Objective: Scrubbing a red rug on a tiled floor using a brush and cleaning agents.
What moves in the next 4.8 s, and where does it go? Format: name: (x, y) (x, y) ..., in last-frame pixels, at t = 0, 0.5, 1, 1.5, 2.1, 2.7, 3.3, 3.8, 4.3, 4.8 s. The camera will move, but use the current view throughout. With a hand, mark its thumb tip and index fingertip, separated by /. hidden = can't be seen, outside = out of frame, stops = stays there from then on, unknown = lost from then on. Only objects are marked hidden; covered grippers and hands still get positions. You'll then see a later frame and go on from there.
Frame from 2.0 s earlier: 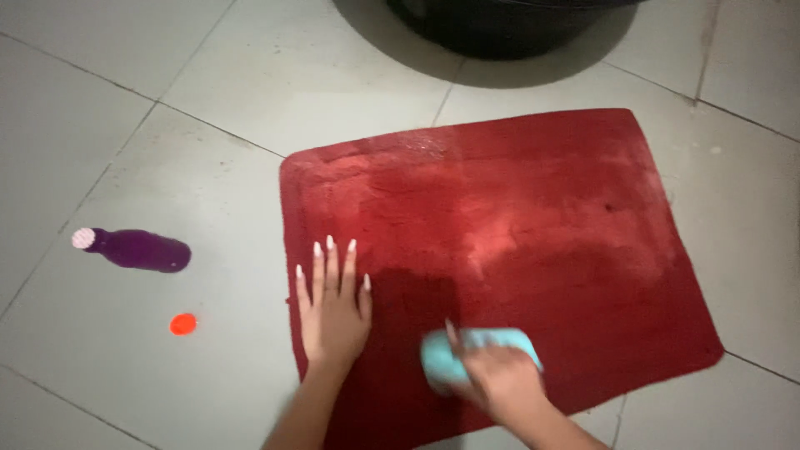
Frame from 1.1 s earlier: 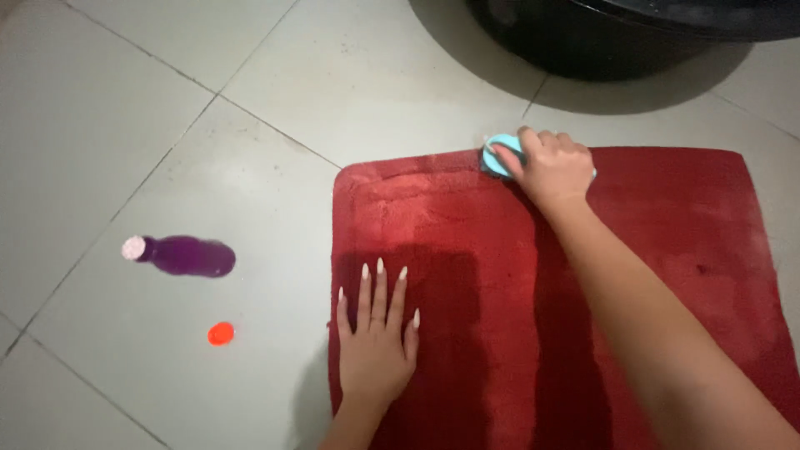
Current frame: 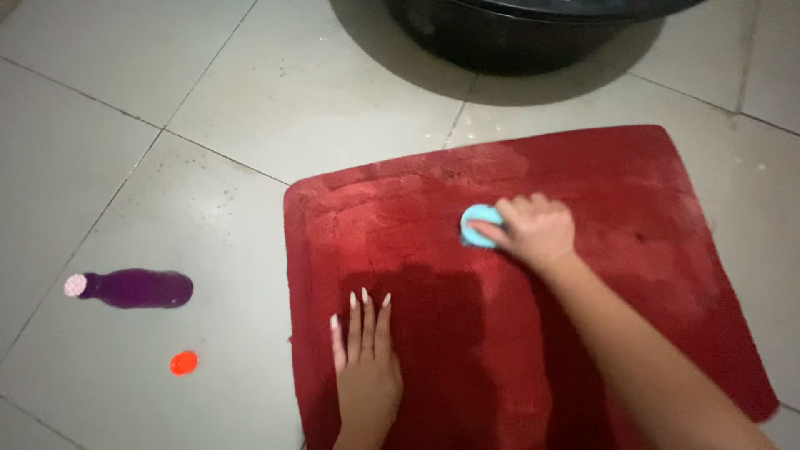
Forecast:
light blue scrub brush: (510, 230) (508, 171) outside (501, 212) (502, 313) (506, 291) (528, 312) (561, 303) (562, 233) (566, 379)
left hand: (388, 347)/(382, 298) (412, 336)/(382, 292) (397, 351)/(375, 306) (389, 302)/(370, 263) (383, 314)/(354, 270) (386, 308)/(362, 266) (383, 314)/(359, 271) stops
right hand: (471, 225)/(512, 223) (466, 170)/(493, 152) (509, 448)/(526, 417) (458, 210)/(502, 204) (458, 322)/(501, 278) (464, 299)/(504, 279) (487, 317)/(502, 267) (527, 303)/(557, 291) (521, 220)/(559, 205) (528, 365)/(565, 360)

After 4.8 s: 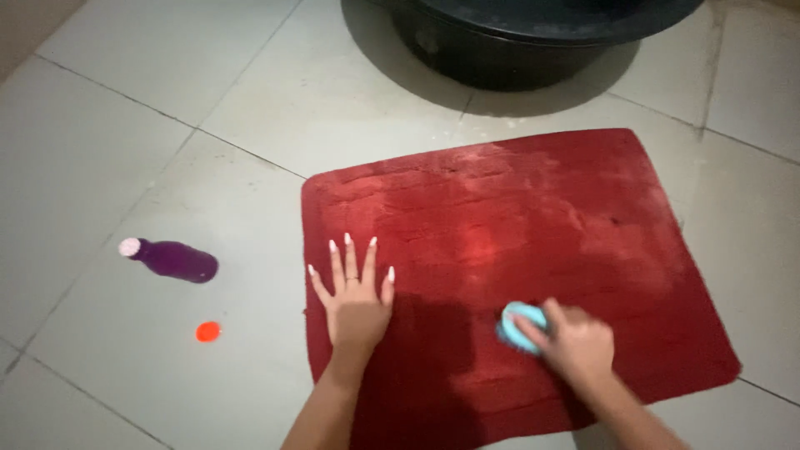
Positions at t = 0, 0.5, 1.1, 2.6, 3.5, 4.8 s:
light blue scrub brush: (548, 335) (543, 228) (523, 355) (547, 254) (517, 221) (553, 239)
left hand: (388, 272)/(369, 239) (388, 270)/(367, 235) (385, 268)/(366, 234) (384, 276)/(364, 239) (464, 194)/(460, 159) (476, 191)/(472, 161)
right hand: (514, 324)/(546, 320) (513, 214)/(550, 214) (500, 355)/(511, 350) (533, 240)/(551, 251) (481, 208)/(504, 197) (585, 32)/(599, 16)

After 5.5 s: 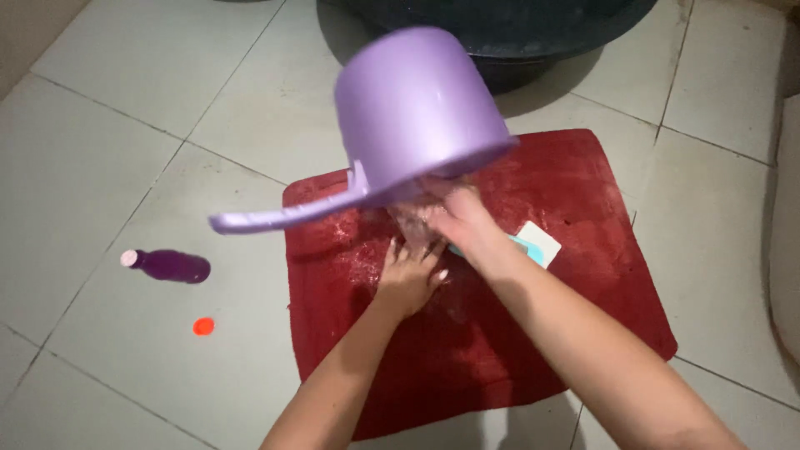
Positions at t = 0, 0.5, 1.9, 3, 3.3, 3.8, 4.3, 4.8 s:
light blue scrub brush: (515, 251) (515, 251) (349, 296) (201, 370) (270, 357) (470, 325) (394, 231) (423, 363)
white soap bar: (538, 243) (538, 243) (439, 262) (275, 366) (264, 350) stops
purple plastic water dipper: (419, 115) (514, 13) hidden hidden hidden hidden hidden hidden
left hand: (440, 274)/(438, 243) (422, 303)/(418, 251) (325, 307)/(322, 281) (182, 367)/(212, 355) (270, 363)/(265, 346) (371, 336)/(356, 301) (349, 320)/(327, 292) (355, 331)/(331, 302)
right hand: (423, 176)/(415, 166) (496, 77)/(494, 63) (426, 273)/(407, 260) (281, 360)/(276, 348) (321, 348)/(333, 312) (487, 327)/(477, 299) (396, 222)/(397, 208) (421, 343)/(419, 344)

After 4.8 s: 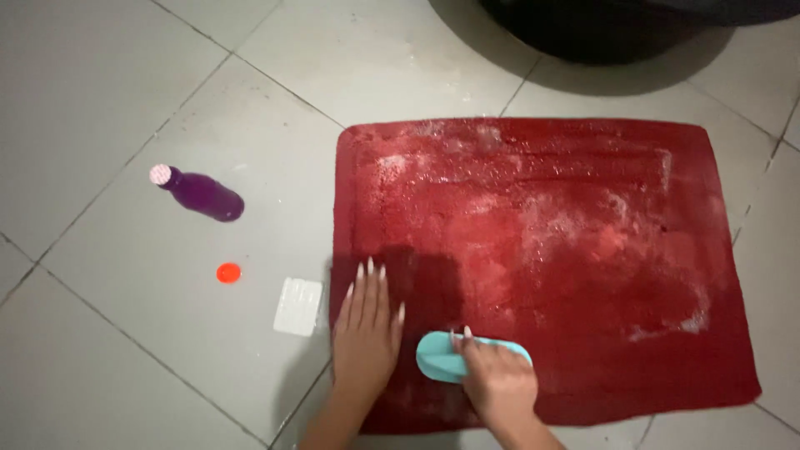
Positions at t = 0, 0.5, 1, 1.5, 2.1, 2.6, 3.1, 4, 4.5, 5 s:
light blue scrub brush: (472, 359) (413, 137) (438, 364) (369, 159) (433, 346) (629, 245) (473, 270) (524, 267) (557, 271) (535, 199)
left hand: (398, 307)/(376, 270) (395, 310)/(370, 278) (344, 313)/(312, 285) (374, 293)/(337, 263) (377, 291)/(366, 256) (435, 235)/(420, 195) (420, 243)/(419, 200) (430, 292)/(398, 251) (428, 286)/(399, 252) (419, 217)/(406, 183)
right hand: (466, 334)/(463, 335) (401, 112)/(405, 114) (430, 350)/(427, 341) (360, 153)/(370, 139) (425, 326)/(424, 320) (640, 242)/(654, 247) (474, 259)/(488, 234) (499, 270)/(520, 227) (529, 281)/(549, 239) (515, 205)/(508, 185)

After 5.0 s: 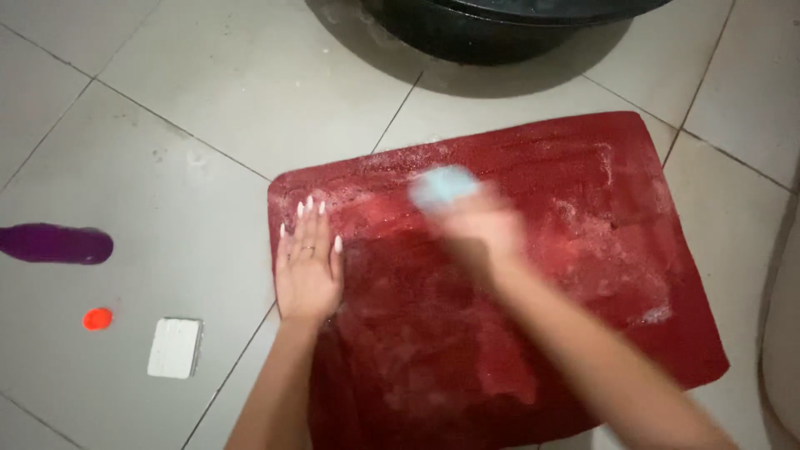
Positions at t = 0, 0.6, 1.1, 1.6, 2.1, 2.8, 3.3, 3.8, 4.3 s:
light blue scrub brush: (460, 204) (432, 183) (353, 183) (557, 129) (467, 122) (456, 130) (312, 178) (617, 152) (525, 177)
left hand: (337, 240)/(319, 204) (353, 233)/(314, 198) (352, 225)/(312, 192) (347, 226)/(300, 194) (347, 224)/(298, 197) (341, 222)/(289, 194) (342, 224)/(297, 192) (356, 218)/(300, 186) (362, 222)/(309, 179)
right hand: (440, 213)/(431, 192) (419, 181)/(440, 165) (346, 164)/(377, 169) (531, 143)/(554, 120) (430, 135)/(461, 152) (432, 158)/(459, 153) (297, 176)/(318, 164) (585, 151)/(607, 127) (498, 177)/(523, 183)

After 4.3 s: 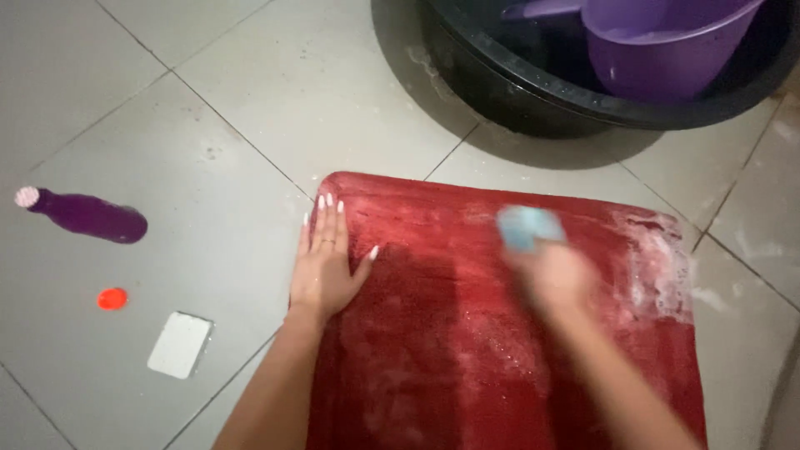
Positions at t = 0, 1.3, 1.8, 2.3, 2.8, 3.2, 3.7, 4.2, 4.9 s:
light blue scrub brush: (535, 246) (341, 182) (493, 185) (557, 228) (405, 216) (648, 217) (603, 227) (457, 237) (411, 222)
left hand: (376, 249)/(339, 198) (351, 237)/(330, 204) (351, 235)/(330, 201) (350, 241)/(328, 202) (352, 240)/(333, 202) (352, 243)/(335, 209) (346, 238)/(332, 206) (366, 240)/(367, 199) (371, 238)/(355, 192)
right hand: (510, 240)/(532, 251) (329, 201)/(329, 174) (467, 200)/(486, 179) (534, 226)/(554, 211) (399, 231)/(393, 200) (610, 220)/(632, 205) (571, 220)/(593, 238) (474, 242)/(497, 233) (472, 217)/(487, 214)

